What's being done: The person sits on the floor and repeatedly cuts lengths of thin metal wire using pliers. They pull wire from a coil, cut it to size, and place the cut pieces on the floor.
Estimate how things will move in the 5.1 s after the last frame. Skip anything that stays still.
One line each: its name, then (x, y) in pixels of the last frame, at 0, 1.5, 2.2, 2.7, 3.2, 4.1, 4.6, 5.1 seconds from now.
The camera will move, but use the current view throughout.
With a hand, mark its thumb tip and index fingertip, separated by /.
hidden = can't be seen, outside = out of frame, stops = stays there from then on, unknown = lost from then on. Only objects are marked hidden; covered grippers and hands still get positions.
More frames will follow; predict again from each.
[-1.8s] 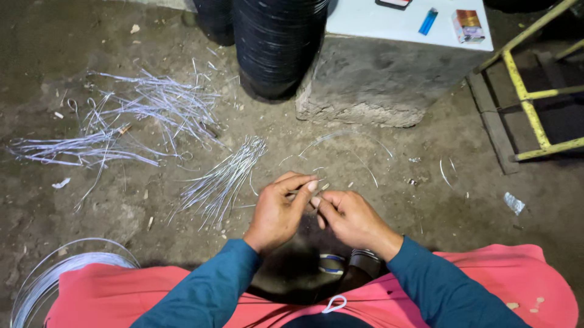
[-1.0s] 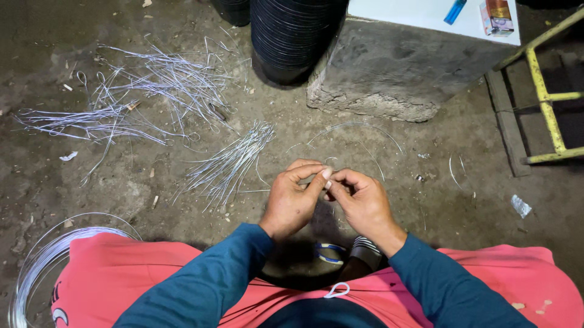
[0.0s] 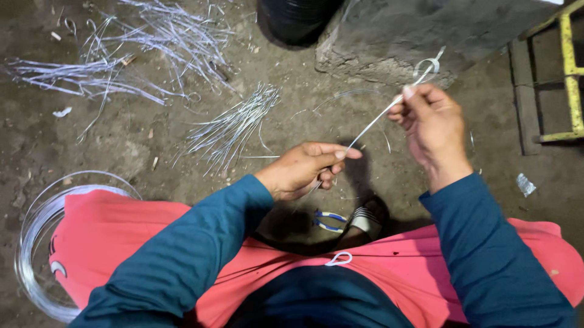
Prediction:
thin doubled wire piece with a loop: (365, 131) (369, 138) (367, 136) (361, 129) (345, 126) (350, 141) (353, 141) (356, 143)
left hand: (342, 155)/(358, 156) (347, 161)/(365, 162) (344, 156)/(359, 161) (316, 153)/(326, 159) (313, 152)/(318, 136) (346, 150)/(351, 139) (349, 148)/(352, 137) (351, 154)/(357, 141)
right hand: (408, 90)/(406, 95) (420, 86)/(443, 60) (422, 86)/(446, 58) (442, 91)/(436, 89) (395, 110)/(391, 112) (358, 137)/(356, 147) (362, 138)/(358, 145) (368, 139)/(360, 148)

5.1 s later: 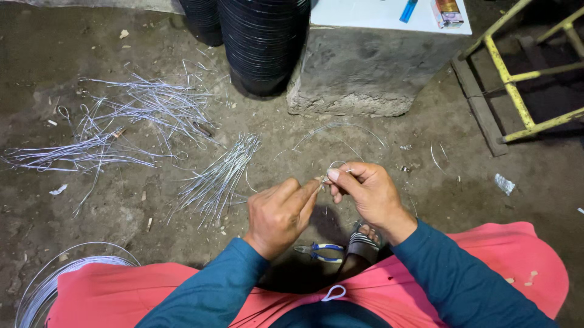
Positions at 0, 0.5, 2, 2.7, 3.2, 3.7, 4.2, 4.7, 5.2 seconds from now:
thin doubled wire piece with a loop: (321, 180) (316, 180) (310, 178) (309, 207) (301, 185) (308, 203) (299, 187) (314, 198) (309, 207)
left hand: (316, 192)/(318, 181) (311, 187)/(312, 179) (307, 182)/(310, 179) (315, 211)/(317, 209) (303, 186)/(304, 184) (313, 206)/(316, 202) (302, 189)/(302, 185) (310, 203)/(310, 197) (314, 213)/(317, 210)
right hand: (333, 174)/(328, 183) (347, 169)/(328, 175) (327, 185)/(327, 178) (331, 198)/(331, 193) (316, 198)/(317, 197) (332, 189)/(330, 187) (317, 200)/(316, 202) (328, 192)/(331, 191) (334, 194)/(324, 193)

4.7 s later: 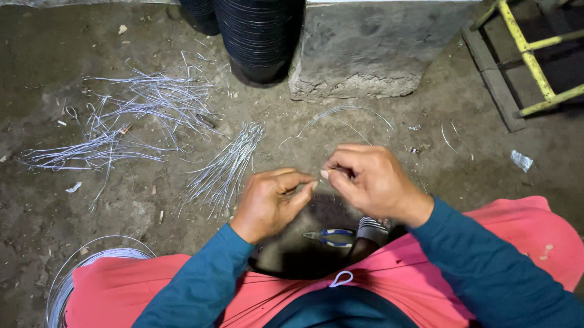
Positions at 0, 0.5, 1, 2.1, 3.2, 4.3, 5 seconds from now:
thin doubled wire piece with a loop: (316, 181) (311, 190) (312, 190) (312, 172) (303, 184) (304, 180) (297, 177)
left hand: (311, 186)/(311, 180) (316, 196)/(320, 193) (319, 197)/(322, 193) (308, 179)/(307, 173) (309, 188)/(308, 182) (312, 183)/(313, 187) (302, 180)/(303, 182)
right hand: (330, 174)/(333, 173) (336, 176)/(327, 176) (332, 181)/(331, 185) (326, 173)/(327, 171) (325, 186)/(324, 176) (334, 195)/(333, 171) (355, 171)/(348, 163)

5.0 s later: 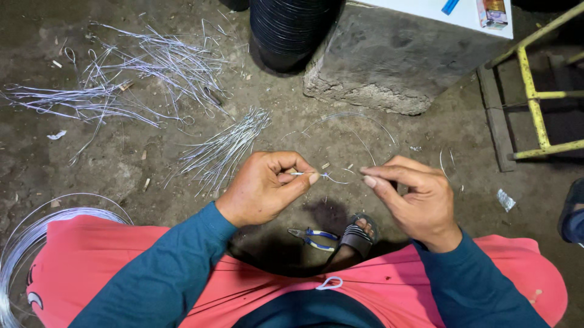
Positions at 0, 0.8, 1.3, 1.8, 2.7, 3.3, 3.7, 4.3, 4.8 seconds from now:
thin doubled wire piece with a loop: (308, 174) (305, 172) (308, 175) (312, 184) (332, 204) (316, 190) (325, 196) (331, 211) (317, 195)
left hand: (313, 179)/(313, 180) (312, 178)/(308, 181) (318, 179)/(318, 183) (326, 187)/(326, 193) (329, 214)/(331, 207) (325, 194)/(324, 190) (326, 204)/(324, 197) (321, 225)/(331, 214) (327, 200)/(327, 202)
right hand: (369, 180)/(365, 171) (369, 196)/(364, 189) (345, 199)/(355, 180) (336, 192)/(338, 183) (343, 199)/(344, 209) (337, 193)/(342, 183) (340, 204)/(344, 193) (346, 219)/(344, 223) (340, 205)/(345, 194)

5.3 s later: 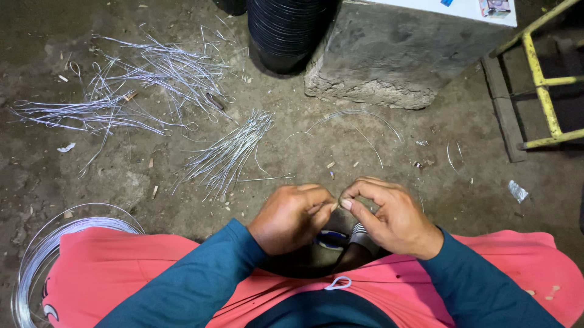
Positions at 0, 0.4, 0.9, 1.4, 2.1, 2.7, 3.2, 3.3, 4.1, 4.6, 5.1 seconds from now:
pliers with blue and cream handles: (330, 240) (330, 240) (330, 240) (330, 240) (330, 240) (312, 227) (301, 171) (305, 162) (316, 166) (320, 173) (319, 175)
thin doubled wire piece with a loop: (332, 202) (334, 206) (263, 198) (313, 109) (322, 106) (323, 83) (329, 76) (335, 77) (351, 82) (346, 88) (348, 91)
left hand: (331, 212)/(330, 207) (330, 225)/(331, 219) (324, 216)/(325, 212) (328, 190)/(321, 164) (303, 175)/(300, 170) (296, 156)/(297, 147) (285, 143)/(284, 133) (286, 146)/(285, 134) (294, 159)/(294, 146) (296, 158)/(297, 157) (298, 160)/(297, 159)
right hand: (346, 205)/(347, 200) (345, 215)/(346, 218) (344, 215)/(349, 209) (353, 174)/(351, 176) (313, 196)/(315, 198) (319, 237)/(320, 226) (307, 192)/(313, 192) (315, 186)/(320, 190) (326, 186)/(334, 183) (331, 190)/(337, 188) (324, 192)/(326, 184)

